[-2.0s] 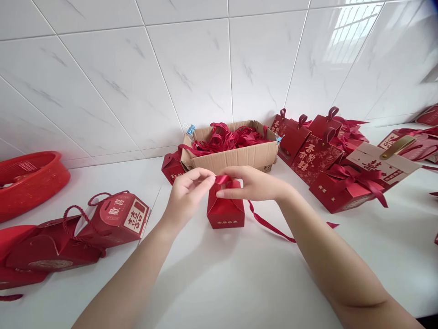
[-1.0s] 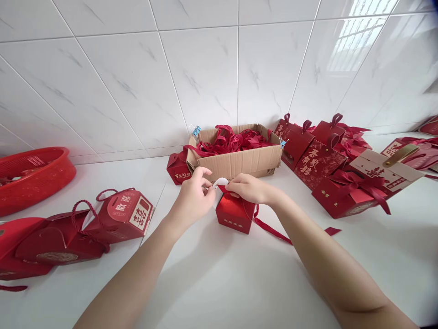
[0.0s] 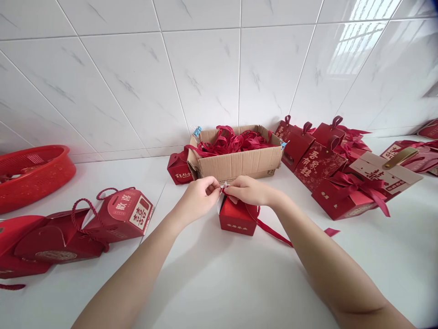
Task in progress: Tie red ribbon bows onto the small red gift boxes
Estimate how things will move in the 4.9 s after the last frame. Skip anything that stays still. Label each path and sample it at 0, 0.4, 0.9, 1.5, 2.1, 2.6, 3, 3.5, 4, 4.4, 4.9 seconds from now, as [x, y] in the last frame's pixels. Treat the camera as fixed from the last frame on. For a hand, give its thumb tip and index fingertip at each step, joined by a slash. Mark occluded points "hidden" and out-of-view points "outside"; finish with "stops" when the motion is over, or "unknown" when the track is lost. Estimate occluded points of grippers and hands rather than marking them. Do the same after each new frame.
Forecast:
small red gift box: [239, 214] [234, 213] [235, 214] [233, 215] [233, 215] [232, 215] [235, 220] [233, 210] [245, 221] stops
red satin ribbon: [264, 225] [262, 221] [211, 186] [216, 192] [219, 192] [218, 185] [230, 181] [223, 179] [231, 188] [244, 183] [252, 182]
left hand: [222, 188]/[220, 195] [217, 179]/[215, 185] [151, 151]/[151, 152] [147, 145]/[146, 145] [170, 127]/[175, 133] [173, 130]/[179, 138] [201, 134]/[205, 142] [187, 129]/[200, 137] [189, 128]/[200, 135] [218, 134]/[227, 141] [238, 151]/[239, 157]
right hand: [225, 191]/[238, 201] [218, 210]/[220, 195] [235, 216]/[221, 178] [255, 204]/[256, 202] [258, 203]/[262, 204] [250, 181]/[266, 189] [243, 176]/[243, 189] [241, 166]/[234, 175] [251, 156]/[240, 153] [253, 153]/[261, 177] [245, 166]/[263, 183]

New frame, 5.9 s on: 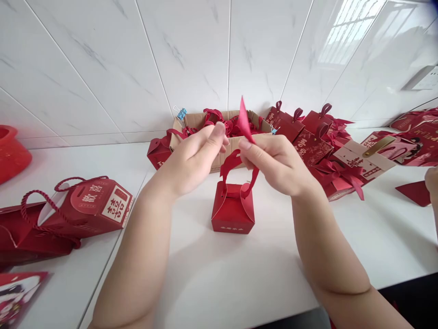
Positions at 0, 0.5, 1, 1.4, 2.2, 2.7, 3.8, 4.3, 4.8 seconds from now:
small red gift box: [233, 209] [233, 209] [233, 209] [237, 210] [238, 206] [239, 204] [241, 217] stops
red satin ribbon: [241, 154] [246, 154] [240, 151] [233, 183] [237, 197] [238, 196] [245, 208] stops
left hand: [230, 134]/[229, 154] [221, 118]/[226, 143] [214, 128]/[209, 156] [171, 167]/[161, 189] [163, 209]/[148, 230] [173, 211]/[155, 231] [234, 251]/[232, 188] [233, 206]/[224, 203] [238, 208]/[231, 206]
right hand: [241, 137]/[258, 170] [253, 133]/[260, 168] [263, 131]/[262, 168] [292, 159]/[295, 182] [291, 171]/[300, 190] [281, 182]/[271, 177] [289, 259]/[260, 185] [301, 149]/[273, 169] [255, 205]/[262, 209]

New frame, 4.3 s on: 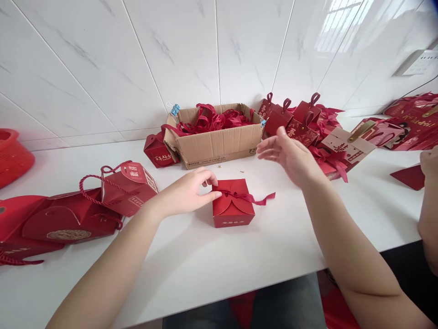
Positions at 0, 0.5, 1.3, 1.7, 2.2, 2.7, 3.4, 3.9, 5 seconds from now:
red satin ribbon: [236, 195] [235, 194] [234, 193] [236, 194] [234, 191] [237, 185] [233, 184] [238, 186] [229, 181]
left hand: [221, 191]/[214, 190] [227, 193]/[220, 192] [224, 191]/[217, 196] [226, 193]/[218, 197] [226, 193]/[220, 197] [229, 191]/[221, 196] [235, 167]/[235, 169] [231, 186]/[225, 190] [220, 173]/[230, 166]
right hand: [276, 135]/[256, 155] [242, 190]/[249, 194] [247, 191]/[255, 195] [249, 199]/[259, 200] [251, 190]/[250, 197] [237, 179]/[233, 169] [235, 179]/[235, 171] [237, 177]/[238, 180] [236, 186]/[226, 192]

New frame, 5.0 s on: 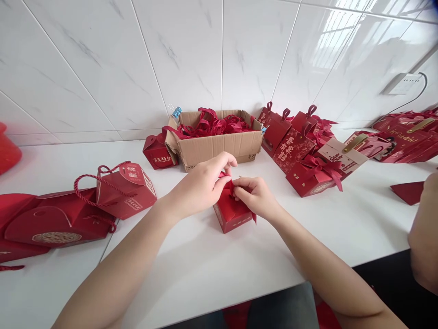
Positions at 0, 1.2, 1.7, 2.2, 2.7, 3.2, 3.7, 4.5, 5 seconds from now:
red satin ribbon: [231, 186] [234, 183] [238, 185] [236, 185] [243, 189] [241, 186] [242, 187] [239, 189] [238, 190]
left hand: [224, 177]/[234, 171] [236, 189]/[235, 182] [238, 185]/[235, 183] [237, 184]/[235, 182] [235, 179]/[239, 182] [237, 177]/[240, 177] [236, 185]/[234, 189] [231, 184]/[229, 193] [230, 185]/[229, 193]
right hand: [238, 191]/[228, 197] [234, 182]/[241, 175] [238, 181]/[247, 182] [238, 182]/[233, 182] [240, 184]/[236, 185] [241, 180]/[236, 185] [242, 180]/[240, 186] [250, 181]/[242, 166] [251, 197]/[246, 196]

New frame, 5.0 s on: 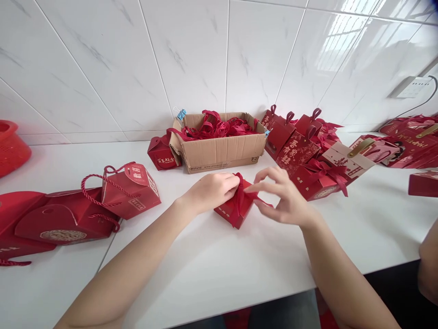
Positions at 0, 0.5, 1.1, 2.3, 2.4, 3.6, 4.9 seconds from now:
left hand: [233, 188]/[232, 195] [233, 187]/[231, 195] [233, 186]/[240, 193] [228, 185]/[231, 192] [229, 185]/[232, 190] [229, 198]/[223, 206] [236, 184]/[231, 191]
right hand: [254, 200]/[250, 199] [252, 209]/[236, 208] [255, 184]/[246, 173] [258, 195]/[238, 194] [255, 195]/[239, 193] [244, 192]/[235, 191] [251, 194]/[240, 192]

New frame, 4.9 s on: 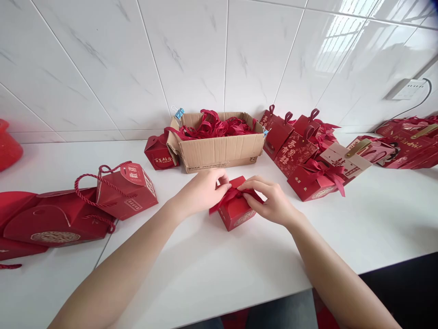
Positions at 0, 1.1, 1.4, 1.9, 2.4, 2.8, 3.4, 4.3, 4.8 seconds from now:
red satin ribbon: [231, 194] [232, 190] [231, 192] [230, 200] [230, 197] [247, 194] [254, 199] [248, 190] [248, 190]
left hand: [233, 185]/[228, 191] [228, 180]/[227, 185] [228, 180]/[228, 185] [223, 178]/[224, 184] [227, 176]/[227, 176] [244, 188]/[243, 191] [249, 198]/[244, 200] [242, 186]/[239, 188] [242, 187]/[240, 188]
right hand: [249, 195]/[238, 193] [250, 196]/[234, 190] [239, 193]/[236, 196] [241, 200]/[238, 203] [247, 199]/[236, 201] [254, 190]/[249, 181] [254, 179]/[255, 182] [259, 192]/[255, 185] [255, 188]/[250, 179]

